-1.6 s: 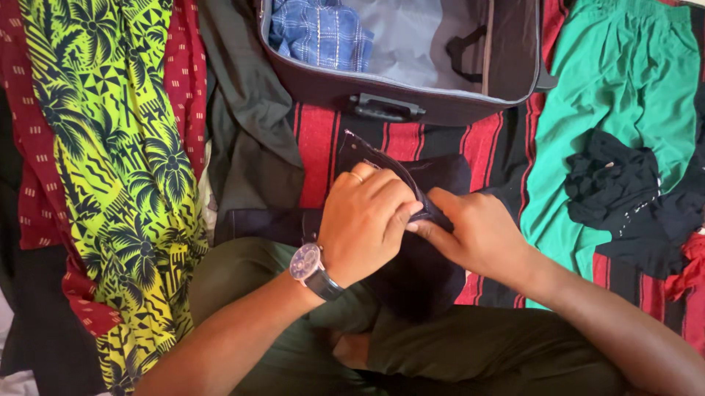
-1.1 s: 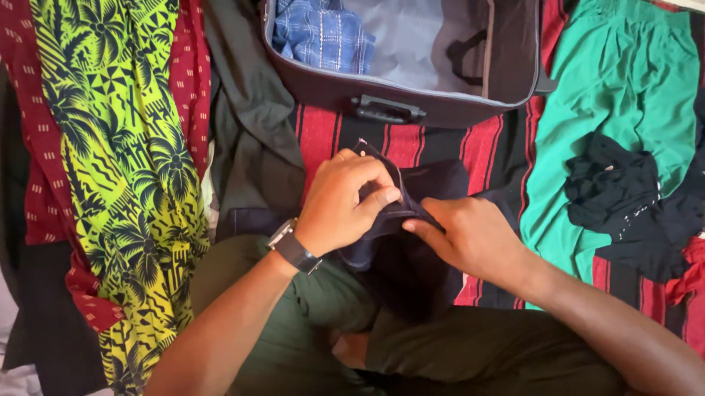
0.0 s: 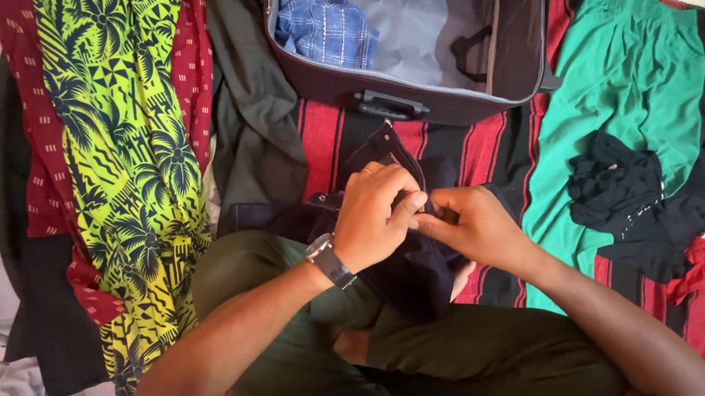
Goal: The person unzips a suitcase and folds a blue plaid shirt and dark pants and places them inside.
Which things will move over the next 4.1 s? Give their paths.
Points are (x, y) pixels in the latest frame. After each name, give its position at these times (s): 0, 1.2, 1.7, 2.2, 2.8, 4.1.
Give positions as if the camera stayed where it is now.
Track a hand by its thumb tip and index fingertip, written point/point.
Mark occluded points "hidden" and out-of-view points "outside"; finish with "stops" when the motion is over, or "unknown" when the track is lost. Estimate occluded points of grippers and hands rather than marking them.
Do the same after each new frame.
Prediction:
left hand: (423, 198)/(408, 197) (418, 208)/(390, 194) (423, 223)/(407, 189) (417, 232)/(392, 232) (414, 241)/(392, 239) (406, 214)/(406, 195)
right hand: (415, 223)/(452, 224) (421, 203)/(425, 192) (417, 200)/(418, 189) (424, 201)/(428, 199) (422, 199)/(425, 198) (416, 218)/(427, 193)

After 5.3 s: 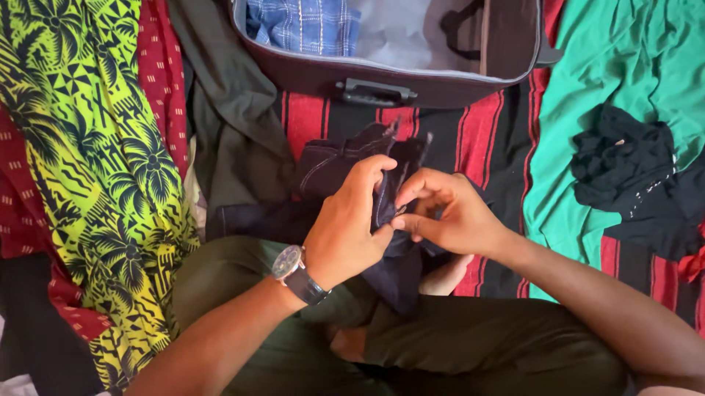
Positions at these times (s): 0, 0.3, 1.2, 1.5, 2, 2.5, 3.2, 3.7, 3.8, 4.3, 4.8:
dark navy pants: (394, 240) (397, 235) (408, 230) (412, 207) (400, 232) (411, 216) (408, 228) (404, 223) (405, 224) (401, 237) (399, 236)
left hand: (393, 221)/(387, 159) (392, 210)/(370, 155) (402, 204)/(386, 185) (412, 241)/(401, 226) (419, 199)/(396, 189) (433, 239)/(418, 231) (405, 195)/(407, 151) (372, 177)/(378, 165) (383, 178)/(383, 165) (413, 202)/(400, 186) (409, 184)/(403, 173)
right hand: (397, 225)/(402, 207) (397, 205)/(424, 192) (414, 188)/(438, 189) (440, 158)/(477, 158) (429, 175)/(468, 183) (433, 163)/(419, 146) (437, 203)/(432, 192) (453, 173)/(444, 170) (451, 171)/(440, 168) (417, 186)/(418, 177) (425, 177)/(419, 174)

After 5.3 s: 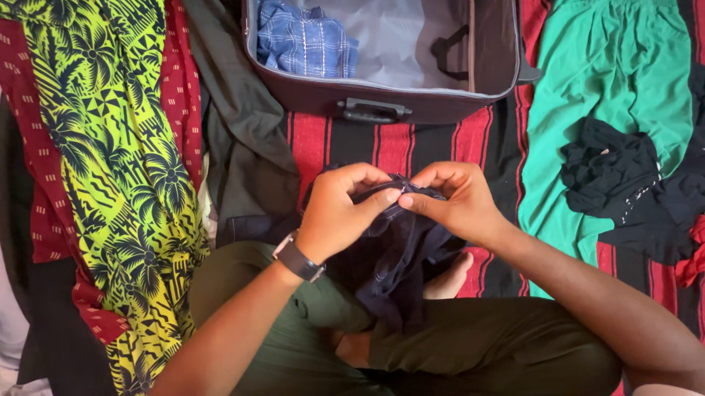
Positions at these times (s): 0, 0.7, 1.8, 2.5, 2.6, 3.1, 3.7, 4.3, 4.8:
dark navy pants: (391, 242) (389, 246) (389, 247) (388, 246) (386, 245) (388, 238) (367, 216) (362, 206) (368, 184)
left hand: (394, 192)/(394, 184) (395, 196)/(386, 192) (384, 187)/(364, 168) (382, 192)/(369, 172) (385, 199)/(373, 176) (377, 183)/(367, 161) (328, 135)/(316, 112) (272, 197)/(270, 158) (301, 139)/(308, 127)
right hand: (407, 201)/(408, 192) (406, 212)/(424, 189) (389, 210)/(408, 181) (396, 216)/(400, 198) (398, 218)/(403, 200) (419, 162)/(408, 167) (373, 271)/(381, 241) (394, 317)/(380, 270) (435, 184)/(423, 178)

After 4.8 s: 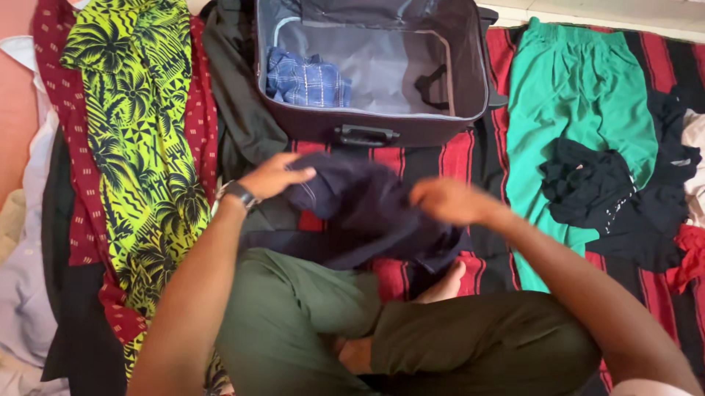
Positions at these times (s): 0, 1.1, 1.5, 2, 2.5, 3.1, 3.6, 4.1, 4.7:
dark navy pants: (369, 211) (354, 148) (314, 150) (321, 169) (344, 170) (350, 240) (353, 235) (355, 230) (369, 234)
left hand: (309, 173)/(315, 165) (220, 142)/(203, 111) (207, 136)/(183, 96) (179, 158)/(153, 121) (154, 191)/(135, 145) (228, 209)/(221, 193) (251, 187)/(247, 170) (238, 180)/(243, 168) (243, 188)/(251, 173)
right hand: (428, 206)/(417, 202) (543, 146)/(546, 142) (444, 214)/(466, 184) (530, 176)/(533, 168) (663, 224)/(654, 210) (501, 227)/(503, 223) (479, 229)/(478, 226) (474, 217)/(475, 224) (553, 232)/(553, 220)

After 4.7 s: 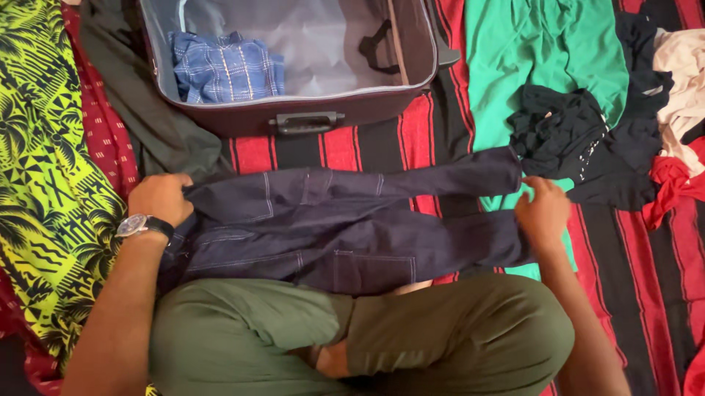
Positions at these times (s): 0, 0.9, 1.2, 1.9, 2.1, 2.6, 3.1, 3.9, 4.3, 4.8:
dark navy pants: (336, 223) (352, 235) (346, 208) (339, 220) (336, 224) (336, 212) (341, 200) (331, 204) (327, 199) (325, 200)
left hand: (182, 201)/(189, 181) (182, 250)/(176, 233) (206, 177)/(181, 168) (224, 325)/(216, 299) (212, 307)/(207, 294) (163, 279)/(164, 259) (148, 272)/(149, 256) (134, 223)/(130, 224) (150, 207)/(120, 203) (144, 215)/(126, 221)
right hand: (526, 194)/(525, 181) (569, 168)/(579, 166) (587, 118)/(591, 112) (478, 280)/(481, 262) (507, 255)/(503, 246) (450, 265)/(456, 244) (548, 224)/(539, 220) (555, 151)/(558, 123) (517, 161)/(533, 146) (515, 151)/(525, 157)

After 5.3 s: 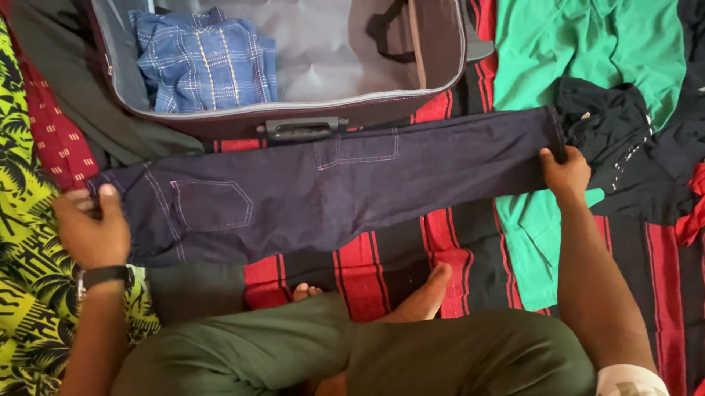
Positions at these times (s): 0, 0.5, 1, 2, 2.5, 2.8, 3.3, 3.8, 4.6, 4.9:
dark navy pants: (325, 189) (335, 179) (365, 186) (324, 192) (319, 189) (324, 185) (353, 187) (311, 190) (319, 183) (337, 180)
left hand: (109, 197)/(88, 199) (154, 209)/(145, 203) (187, 205)/(141, 187) (403, 192)/(384, 165) (419, 229)/(410, 178) (416, 234)/(414, 181) (422, 194)/(425, 184) (354, 168)/(328, 147) (386, 209)/(364, 162) (403, 204)/(378, 158)
right hand: (542, 150)/(556, 151) (545, 156)/(552, 153) (594, 166)/(597, 166) (438, 207)/(451, 174) (469, 179)/(489, 161) (483, 176)/(481, 170) (485, 181)/(487, 172) (423, 218)/(426, 183) (417, 196)/(422, 185) (439, 186)/(454, 168)

